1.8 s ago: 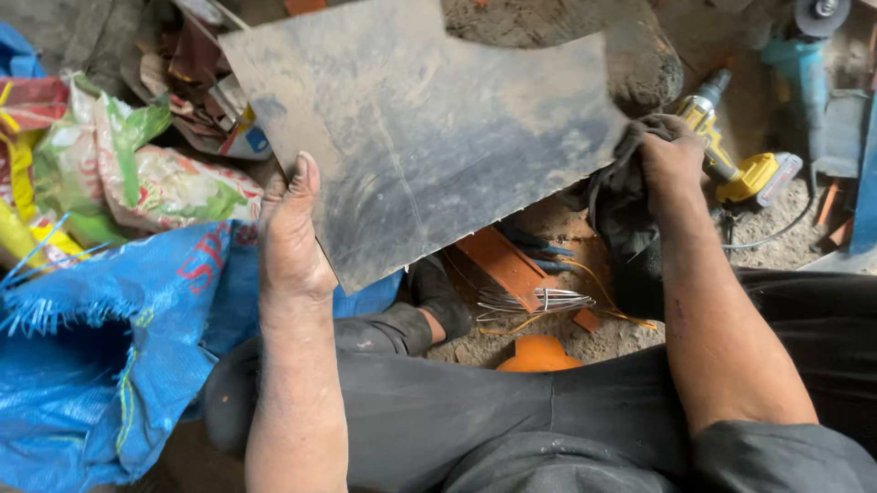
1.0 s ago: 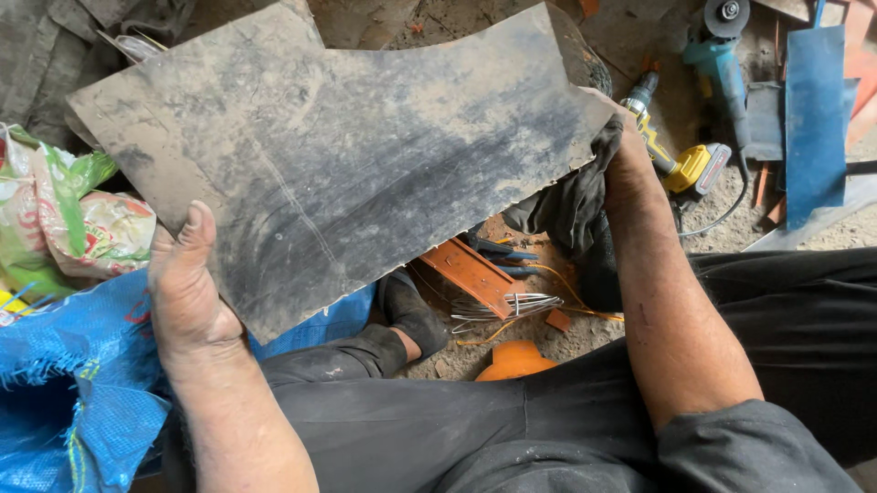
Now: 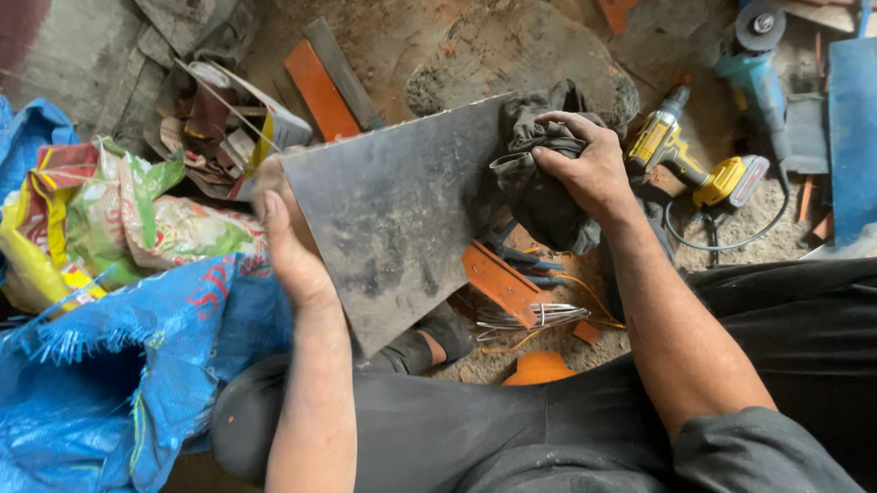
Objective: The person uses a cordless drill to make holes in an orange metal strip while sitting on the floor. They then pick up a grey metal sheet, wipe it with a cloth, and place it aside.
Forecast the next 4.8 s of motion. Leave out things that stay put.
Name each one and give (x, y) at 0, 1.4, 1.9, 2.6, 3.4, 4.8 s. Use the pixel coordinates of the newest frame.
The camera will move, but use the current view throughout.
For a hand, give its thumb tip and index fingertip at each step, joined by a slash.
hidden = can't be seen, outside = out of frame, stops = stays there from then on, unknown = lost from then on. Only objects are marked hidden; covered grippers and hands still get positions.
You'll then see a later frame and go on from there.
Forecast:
grey metal sheet: (391, 205) (381, 277) (386, 294) (369, 245) (371, 217) (362, 250)
dark cloth rag: (551, 171) (399, 163) (372, 136) (476, 116) (531, 91) (628, 177)
left hand: (260, 193)/(274, 153) (266, 219)/(296, 182) (285, 231)/(292, 199) (257, 225)/(275, 182) (246, 222)/(273, 185) (259, 219)/(262, 194)
right hand: (539, 157)/(543, 126) (358, 229)/(351, 195) (313, 195)/(310, 159) (447, 118)/(454, 107) (486, 124)/(498, 108) (609, 159)/(612, 127)

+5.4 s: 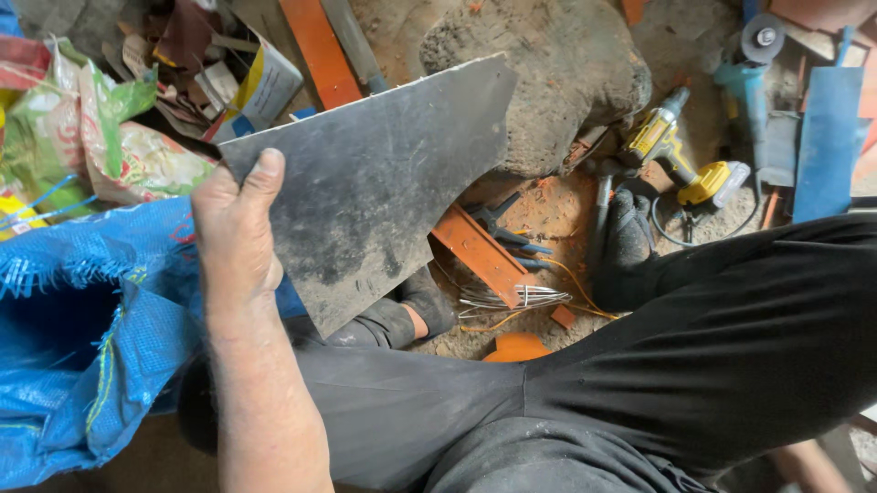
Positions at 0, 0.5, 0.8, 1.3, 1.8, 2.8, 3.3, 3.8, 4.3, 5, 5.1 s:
grey metal sheet: (367, 178) (419, 120) (482, 106) (535, 70) (501, 77) (514, 60) (437, 47) (316, 84) (312, 129) (364, 119) (367, 116)
orange strip with blue end: (480, 256) (480, 256) (480, 256) (480, 256) (480, 256) (480, 256) (480, 256) (480, 256) (464, 256) (519, 227) (541, 226)
left hand: (275, 155)/(281, 139) (335, 143)/(339, 128) (473, 225)/(497, 204) (514, 259)/(510, 212) (455, 214)/(444, 212) (410, 185)/(398, 158) (305, 146)/(300, 115) (394, 151)/(381, 135) (264, 145)/(253, 127) (272, 139)/(283, 107) (276, 138)/(282, 104)
right hand: (792, 339)/(794, 317) (796, 203)/(786, 179) (574, 155)/(539, 146) (567, 152)/(556, 131) (587, 133)/(577, 113) (725, 84)/(768, 36) (665, 108)/(668, 101) (505, 200)/(503, 179) (491, 279)/(498, 244) (525, 231)/(519, 215) (555, 221)/(548, 198)

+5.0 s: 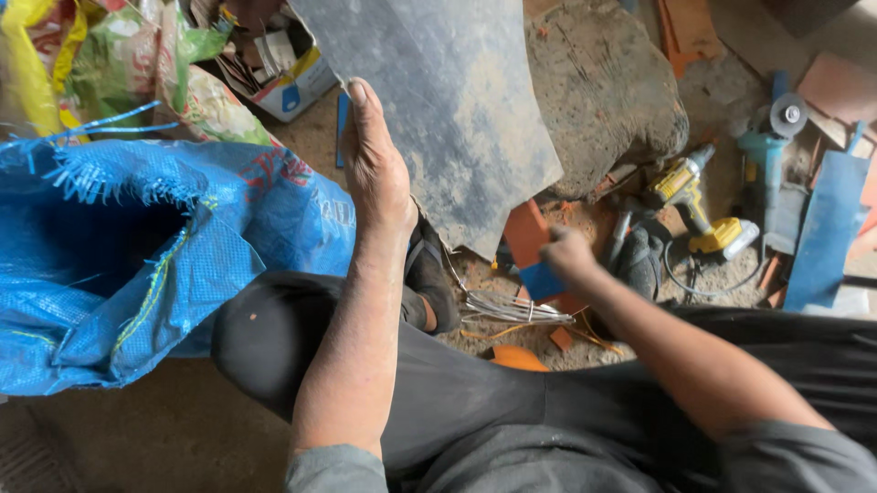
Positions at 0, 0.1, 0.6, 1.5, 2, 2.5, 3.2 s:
grey metal sheet: (445, 103) (449, 101) (477, 117) (619, 88) (627, 85) (622, 85) (679, 49)
orange strip with blue end: (537, 249) (563, 253) (623, 138) (631, 144) (631, 157) (622, 145) (643, 87)
left hand: (357, 97)/(367, 70) (361, 97)/(366, 66) (421, 90)/(431, 66) (486, 105)/(524, 100) (488, 117)/(522, 102) (517, 141)/(524, 137) (540, 182)/(548, 159)
right hand: (544, 254)/(540, 237) (579, 251)/(576, 227) (641, 199)/(647, 122) (557, 181)/(587, 122) (565, 160)/(597, 124) (570, 166)/(587, 134) (639, 181)/(685, 135)

